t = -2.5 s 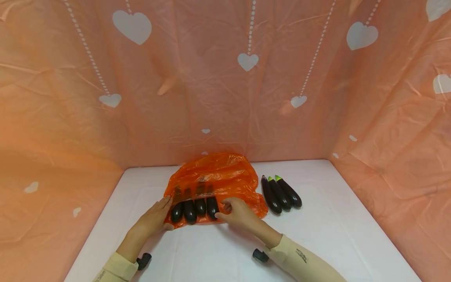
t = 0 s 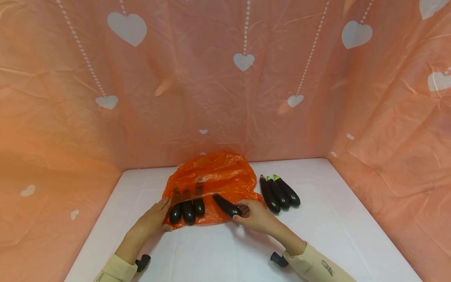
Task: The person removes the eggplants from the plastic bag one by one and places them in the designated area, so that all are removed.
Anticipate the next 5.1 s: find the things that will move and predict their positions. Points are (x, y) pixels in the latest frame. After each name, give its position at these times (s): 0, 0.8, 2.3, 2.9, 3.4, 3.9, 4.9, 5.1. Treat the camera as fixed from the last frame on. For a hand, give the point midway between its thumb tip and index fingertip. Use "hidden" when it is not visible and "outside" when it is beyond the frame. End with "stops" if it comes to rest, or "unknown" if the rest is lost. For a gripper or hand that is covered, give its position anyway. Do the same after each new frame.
dark purple eggplant: (227, 206) (240, 207) (277, 187) (292, 180) (297, 185) (296, 187) (294, 190) (295, 190)
right hand: (230, 214) (246, 214) (282, 195) (296, 190) (301, 193) (301, 196) (299, 199) (300, 199)

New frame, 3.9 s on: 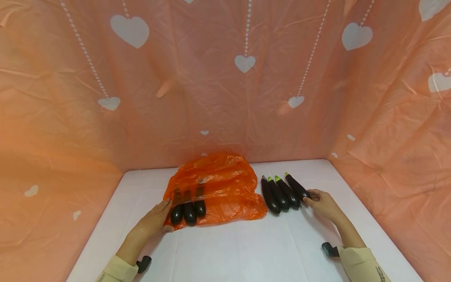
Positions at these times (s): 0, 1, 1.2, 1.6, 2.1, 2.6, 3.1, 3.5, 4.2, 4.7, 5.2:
right hand: (302, 197) (300, 200) (301, 200) (304, 198) (297, 194) (283, 193) (265, 198) (253, 204) (230, 213) (215, 217) (205, 215)

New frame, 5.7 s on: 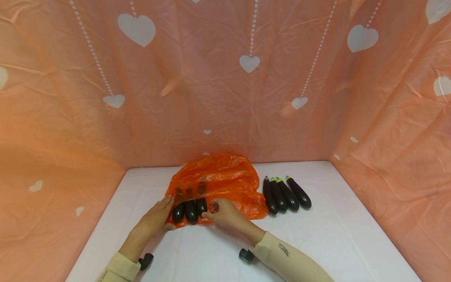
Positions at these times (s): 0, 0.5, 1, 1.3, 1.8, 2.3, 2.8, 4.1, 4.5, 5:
dark purple eggplant: (202, 199) (201, 199) (201, 199) (201, 200) (203, 204) (208, 205) (218, 208) (244, 208) (256, 201) (275, 191)
right hand: (203, 212) (200, 213) (200, 214) (202, 216) (207, 215) (215, 213) (224, 212) (257, 209) (270, 204) (288, 196)

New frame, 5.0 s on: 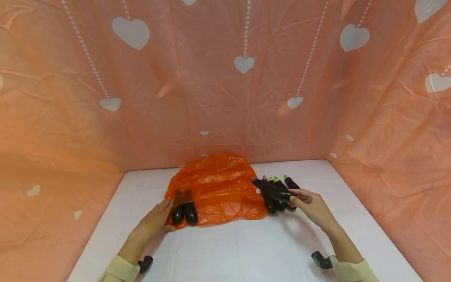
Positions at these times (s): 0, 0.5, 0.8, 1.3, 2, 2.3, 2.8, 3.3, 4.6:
dark purple eggplant: (273, 190) (286, 183) (294, 181) (305, 183) (304, 188) stops
right hand: (286, 195) (298, 190) (306, 188) (315, 190) (314, 198) (314, 201) (314, 201) (314, 196) (271, 196)

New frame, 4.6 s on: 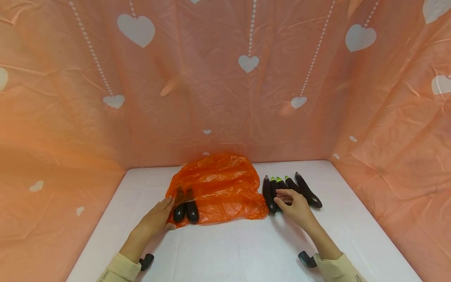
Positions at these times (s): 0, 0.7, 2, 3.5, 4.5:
right hand: (273, 196) (247, 203) (205, 215) (191, 219) (195, 220)

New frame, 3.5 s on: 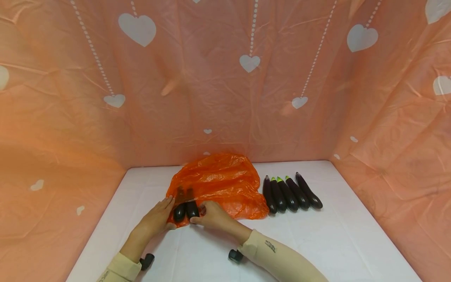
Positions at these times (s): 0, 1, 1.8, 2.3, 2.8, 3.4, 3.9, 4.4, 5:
dark purple eggplant: (192, 207) (194, 208) (205, 209) (216, 210) (225, 211) (239, 206) (252, 200) (267, 192) (282, 184)
right hand: (191, 219) (195, 219) (210, 218) (220, 217) (231, 216) (247, 212) (261, 207) (275, 200) (289, 192)

